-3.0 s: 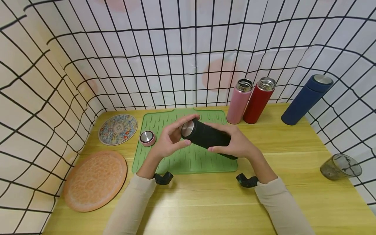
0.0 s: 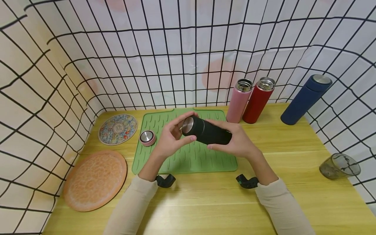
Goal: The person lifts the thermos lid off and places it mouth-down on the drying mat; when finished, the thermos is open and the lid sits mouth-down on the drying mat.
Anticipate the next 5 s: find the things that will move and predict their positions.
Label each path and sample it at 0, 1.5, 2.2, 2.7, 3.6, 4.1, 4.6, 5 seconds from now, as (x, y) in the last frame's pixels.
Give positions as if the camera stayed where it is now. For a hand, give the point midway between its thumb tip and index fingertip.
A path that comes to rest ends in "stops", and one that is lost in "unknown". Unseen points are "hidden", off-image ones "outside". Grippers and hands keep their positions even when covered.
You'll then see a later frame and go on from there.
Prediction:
black thermos body: (216, 134) (217, 133) (217, 134) (218, 133) (219, 128) (232, 121) (248, 117) (264, 112)
left hand: (198, 124) (195, 122) (194, 123) (195, 125) (188, 119) (189, 120) stops
right hand: (210, 134) (210, 132) (210, 134) (211, 133) (216, 128) (229, 118) (250, 111) (269, 105)

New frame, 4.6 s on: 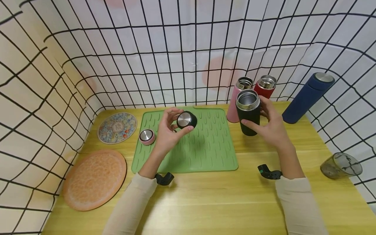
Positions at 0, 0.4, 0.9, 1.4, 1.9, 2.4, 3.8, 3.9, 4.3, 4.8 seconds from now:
black thermos body: (249, 116) (264, 112) (283, 106) (280, 103) (279, 101) (279, 100) (282, 100) stops
black thermos lid: (187, 121) (187, 123) (189, 128) (192, 133) (193, 135) (193, 136) (194, 138) stops
blue thermos body: (304, 102) (304, 102) (304, 102) (304, 102) (304, 102) (304, 102) (304, 102) (304, 102) (307, 103) (304, 112)
blue thermos lid: (322, 81) (322, 81) (322, 81) (322, 81) (322, 81) (322, 81) (322, 81) (322, 81) (322, 81) (317, 90)
left hand: (188, 119) (190, 121) (194, 126) (197, 130) (199, 132) (199, 133) (201, 130) (201, 130) (202, 128) (196, 125)
right hand: (251, 110) (270, 104) (289, 98) (287, 94) (286, 93) (287, 92) (315, 96) (316, 95) (313, 95) (308, 102)

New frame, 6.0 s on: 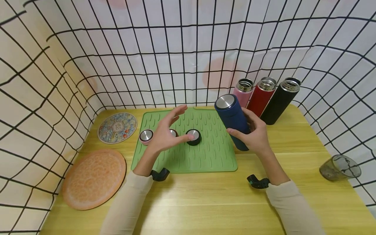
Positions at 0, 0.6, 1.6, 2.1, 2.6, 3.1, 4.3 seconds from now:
blue thermos body: (236, 127) (219, 130) (216, 139) (214, 134) (217, 134) (218, 144) (216, 130)
blue thermos lid: (227, 106) (202, 115) (195, 126) (194, 122) (196, 123) (194, 130) (193, 119)
left hand: (192, 120) (199, 119) (200, 123) (201, 121) (199, 122) (199, 129) (196, 118)
right hand: (237, 118) (216, 125) (210, 134) (207, 132) (210, 132) (210, 139) (210, 130)

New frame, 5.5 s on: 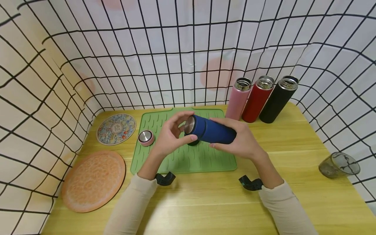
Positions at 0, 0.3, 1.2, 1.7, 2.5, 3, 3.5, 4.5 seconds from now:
blue thermos body: (219, 133) (219, 132) (221, 133) (221, 133) (223, 133) (222, 130) (243, 116) (305, 105)
blue thermos lid: (194, 126) (194, 125) (195, 128) (195, 127) (196, 127) (194, 123) (195, 122) (202, 127)
left hand: (197, 124) (197, 123) (199, 125) (197, 125) (198, 126) (194, 122) (194, 120) (205, 125)
right hand: (213, 132) (213, 132) (215, 133) (215, 133) (216, 133) (218, 130) (241, 116) (310, 97)

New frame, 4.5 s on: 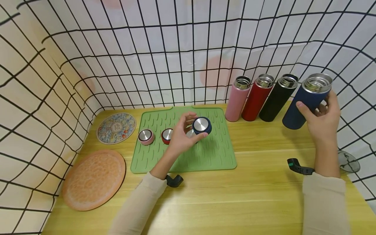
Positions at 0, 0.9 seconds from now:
blue thermos lid: (202, 126) (211, 133)
left hand: (204, 124) (216, 131)
right hand: (310, 95) (312, 88)

